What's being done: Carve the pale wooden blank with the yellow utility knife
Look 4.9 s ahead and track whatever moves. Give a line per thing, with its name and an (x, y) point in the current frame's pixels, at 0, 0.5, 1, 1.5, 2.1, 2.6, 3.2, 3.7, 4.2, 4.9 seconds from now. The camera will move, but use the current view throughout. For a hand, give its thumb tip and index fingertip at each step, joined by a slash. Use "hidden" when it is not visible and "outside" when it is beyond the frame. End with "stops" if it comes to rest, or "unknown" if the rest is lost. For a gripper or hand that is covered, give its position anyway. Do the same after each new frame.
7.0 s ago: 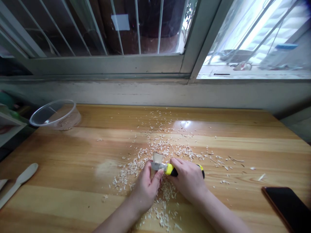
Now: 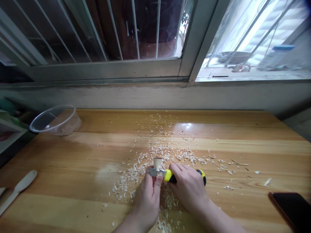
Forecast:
pale wooden blank: (157, 171) (156, 170) (156, 170) (156, 169) (155, 171) (155, 171) (155, 171) (146, 175) (153, 178) (157, 162)
yellow and black utility knife: (174, 176) (174, 176) (174, 177) (175, 176) (175, 176) (176, 175) (176, 176) (184, 167) (186, 164) (186, 168)
right hand: (173, 176)/(171, 175) (173, 175)/(172, 175) (172, 177)/(172, 176) (173, 177)/(173, 176) (172, 175)/(174, 176) (173, 176)/(174, 175) (176, 175)/(174, 175) (184, 166)/(181, 166) (177, 164)/(174, 161) (168, 166)/(171, 168)

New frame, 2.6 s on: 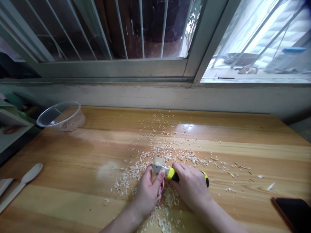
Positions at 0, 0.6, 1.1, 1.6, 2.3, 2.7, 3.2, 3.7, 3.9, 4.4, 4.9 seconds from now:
pale wooden blank: (157, 170) (156, 170) (148, 173) (155, 176) (159, 161) (156, 160) (169, 176) (154, 159) (154, 160) (156, 162) (152, 158)
yellow and black utility knife: (177, 175) (178, 176) (186, 168) (188, 165) (188, 169) (178, 177) (186, 165) (181, 176) (179, 178) stops
left hand: (166, 171)/(161, 176) (168, 172)/(161, 175) (147, 156)/(150, 180) (159, 190)/(160, 177) (160, 169)/(169, 163) (161, 167)/(164, 170) (171, 181)/(172, 185) (167, 181)/(159, 168) (166, 180)/(159, 167) (166, 175)/(158, 164) (164, 176)/(154, 163)
right hand: (174, 176)/(175, 175) (177, 175)/(175, 175) (186, 167)/(183, 166) (179, 165)/(176, 162) (170, 166)/(172, 168) (169, 176)/(168, 177) (174, 162)/(173, 154) (177, 176)/(179, 176) (176, 178)/(177, 177) (176, 176)/(176, 176) (177, 179)/(176, 178)

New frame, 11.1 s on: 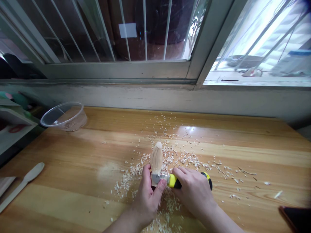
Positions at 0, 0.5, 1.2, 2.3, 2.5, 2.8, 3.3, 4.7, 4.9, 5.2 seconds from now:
pale wooden blank: (156, 162) (157, 164) (157, 163) (158, 165) (158, 165) (158, 165) (158, 164) (157, 168) (160, 181) (158, 179)
yellow and black utility knife: (179, 181) (179, 181) (178, 184) (178, 185) (177, 185) (178, 186) (177, 184) (196, 165) (184, 172) (181, 179)
left hand: (163, 179)/(155, 164) (166, 177)/(154, 167) (166, 180)/(154, 165) (168, 184)/(157, 168) (168, 183)/(158, 169) (170, 186)/(158, 169) (168, 182)/(158, 170) (150, 162)/(154, 169) (158, 175)/(154, 184) (148, 172)/(152, 166)
right hand: (178, 180)/(176, 180) (178, 180)/(176, 181) (178, 185)/(174, 183) (176, 186)/(174, 185) (176, 185)/(174, 184) (176, 188)/(176, 187) (176, 185)/(174, 184) (189, 163)/(186, 160) (175, 171)/(174, 169) (166, 178)/(169, 184)

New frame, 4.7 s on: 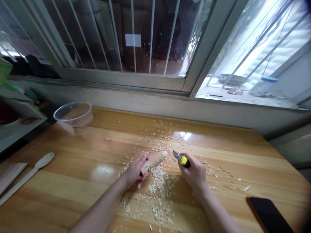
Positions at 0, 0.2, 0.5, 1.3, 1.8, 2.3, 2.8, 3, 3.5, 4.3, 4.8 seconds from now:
pale wooden blank: (154, 161) (156, 171) (155, 169) (133, 190) (131, 183) (132, 188) (132, 187) (133, 188) (135, 182) stops
yellow and black utility knife: (185, 162) (176, 166) (173, 170) (160, 181) (155, 186) (161, 179) (155, 183) (151, 188) stops
left hand: (149, 156)/(151, 162) (155, 165)/(151, 173) (148, 161)/(151, 159) (128, 166)/(141, 176) (134, 171)/(135, 170) (137, 183)/(137, 176) (143, 187)/(142, 177) (143, 189)/(142, 174) (142, 189)/(143, 177) (142, 185)/(142, 180) (142, 186)/(141, 179)
right hand: (180, 160)/(178, 157) (169, 165)/(168, 164) (161, 168)/(163, 175) (150, 180)/(154, 184) (153, 184)/(152, 182) (158, 179)/(159, 177) (153, 186)/(150, 176) (153, 191)/(145, 180) (150, 194)/(144, 181) (149, 192)/(144, 178) (148, 195)/(143, 183)

